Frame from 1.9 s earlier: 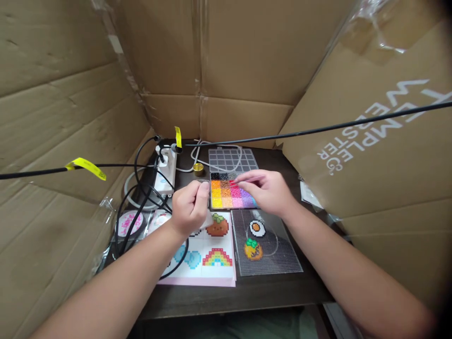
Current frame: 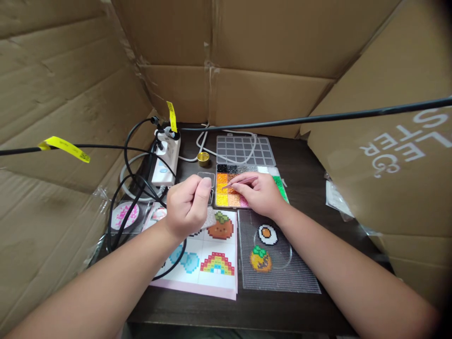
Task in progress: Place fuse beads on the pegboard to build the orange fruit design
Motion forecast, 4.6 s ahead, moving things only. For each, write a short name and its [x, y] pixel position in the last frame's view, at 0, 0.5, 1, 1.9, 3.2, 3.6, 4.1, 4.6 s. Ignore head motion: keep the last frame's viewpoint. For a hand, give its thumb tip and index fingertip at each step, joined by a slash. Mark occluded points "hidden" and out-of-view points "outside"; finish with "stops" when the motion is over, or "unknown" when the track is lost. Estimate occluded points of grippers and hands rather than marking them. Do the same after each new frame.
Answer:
pink tweezers: [242, 182] [270, 171] [336, 294] [310, 291] [354, 284] [331, 293] [311, 281] [310, 279]
left hand: [207, 182]/[202, 201] [207, 182]/[199, 202] [206, 180]/[201, 201] [208, 181]/[202, 200] [267, 242]/[265, 255] [269, 267]/[269, 278] [260, 265]/[261, 279] [258, 264]/[260, 277]
right hand: [231, 184]/[229, 185] [258, 169]/[254, 172] [315, 285]/[311, 283] [293, 281]/[287, 279] [332, 279]/[342, 277] [309, 288]/[317, 289] [291, 278]/[292, 278] [293, 278]/[297, 278]

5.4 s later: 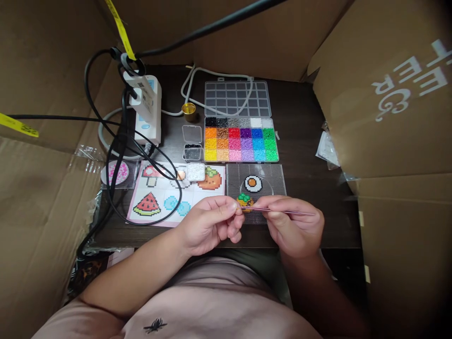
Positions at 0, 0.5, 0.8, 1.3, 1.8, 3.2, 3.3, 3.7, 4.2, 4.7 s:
pink tweezers: [279, 211] [305, 215] [284, 218] [278, 215] [278, 215] [296, 213] [302, 211] [303, 132] [237, 130] [233, 132]
left hand: [237, 205]/[240, 215] [202, 186]/[200, 204] [187, 192]/[181, 211] [203, 206]/[188, 222] [204, 205]/[187, 221] [210, 208]/[190, 224] [210, 208]/[191, 224] [200, 198]/[186, 216] [202, 198]/[194, 209] [208, 199]/[202, 207]
right hand: [267, 211]/[269, 211] [287, 211]/[290, 211] [269, 216]/[264, 215] [264, 215]/[258, 214] [263, 214]/[257, 214] [282, 211]/[282, 207] [289, 208]/[290, 204] [285, 136]/[280, 131] [228, 131]/[224, 134] [222, 135]/[218, 136]

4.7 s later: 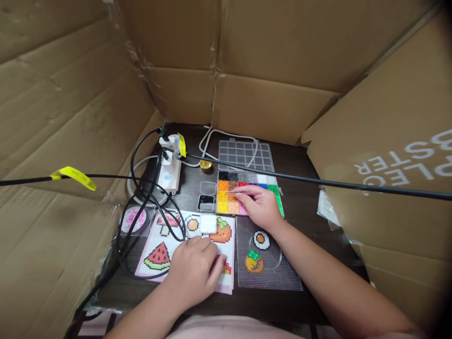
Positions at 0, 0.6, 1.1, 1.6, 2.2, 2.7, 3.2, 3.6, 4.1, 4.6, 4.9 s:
pink tweezers: [245, 192] [243, 194] [243, 195] [266, 188] [261, 183] [257, 182] [254, 188] [254, 191] [261, 193] [244, 192] [242, 194]
left hand: [219, 254]/[213, 262] [219, 253]/[212, 261] [218, 253]/[213, 261] [219, 252]/[212, 260] [220, 253]/[212, 259] [217, 249]/[211, 255] [215, 249]/[208, 261] [218, 215]/[214, 215] [158, 162]/[169, 177] [182, 174]/[181, 194] [180, 174]/[179, 195]
right hand: [236, 194]/[231, 193] [235, 195]/[231, 195] [237, 195]/[232, 195] [261, 187]/[260, 186] [265, 183]/[263, 182] [257, 182]/[253, 180] [246, 187]/[240, 186] [247, 190]/[243, 187] [252, 192]/[247, 189] [236, 192]/[231, 191] [234, 195]/[229, 194]

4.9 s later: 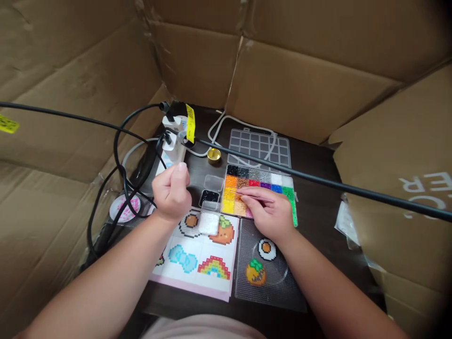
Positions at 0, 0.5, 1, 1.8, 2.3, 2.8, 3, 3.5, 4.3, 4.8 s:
pink tweezers: [254, 196] [254, 197] [253, 197] [253, 203] [257, 201] [254, 202] [254, 202] [253, 203] [265, 199] [363, 259]
left hand: [182, 164]/[179, 189] [183, 164]/[180, 189] [184, 164]/[181, 189] [187, 166]/[181, 190] [188, 167]/[184, 191] [193, 167]/[182, 191] [191, 167]/[182, 191] [192, 167]/[183, 190] [189, 167]/[182, 189] [187, 166]/[182, 189]
right hand: [244, 195]/[238, 194] [243, 196]/[236, 195] [243, 195]/[236, 195] [246, 199]/[238, 200] [247, 200]/[239, 200] [246, 200]/[239, 202] [247, 201]/[240, 201] [245, 202]/[239, 202] [253, 198]/[247, 196] [331, 240]/[335, 240]

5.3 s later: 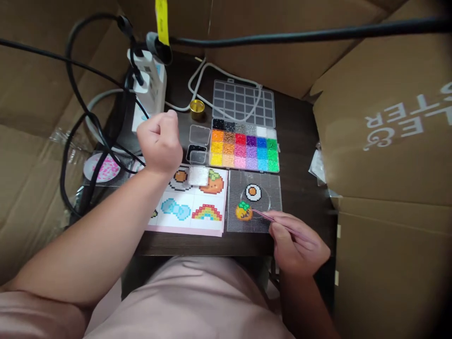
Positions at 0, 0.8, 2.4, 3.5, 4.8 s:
pink tweezers: [284, 227] [272, 230] [358, 192] [245, 147] [247, 147]
left hand: [173, 109]/[166, 140] [174, 113]/[170, 141] [174, 115]/[170, 143] [185, 122]/[172, 148] [186, 122]/[173, 148]
right hand: [272, 223]/[270, 221] [264, 228]/[261, 226] [342, 172]/[347, 162] [235, 146]/[230, 144] [237, 146]/[232, 144]

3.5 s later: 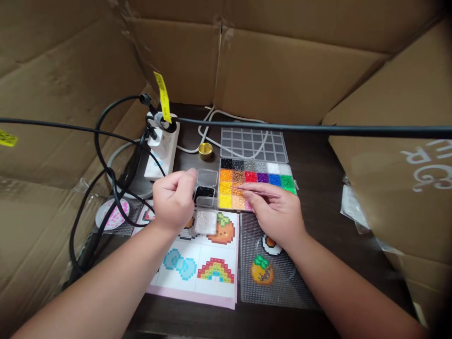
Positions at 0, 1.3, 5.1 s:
pink tweezers: [257, 192] [260, 193] [308, 321]
right hand: [246, 191]/[240, 188] [248, 191]/[242, 188] [291, 307]/[284, 303]

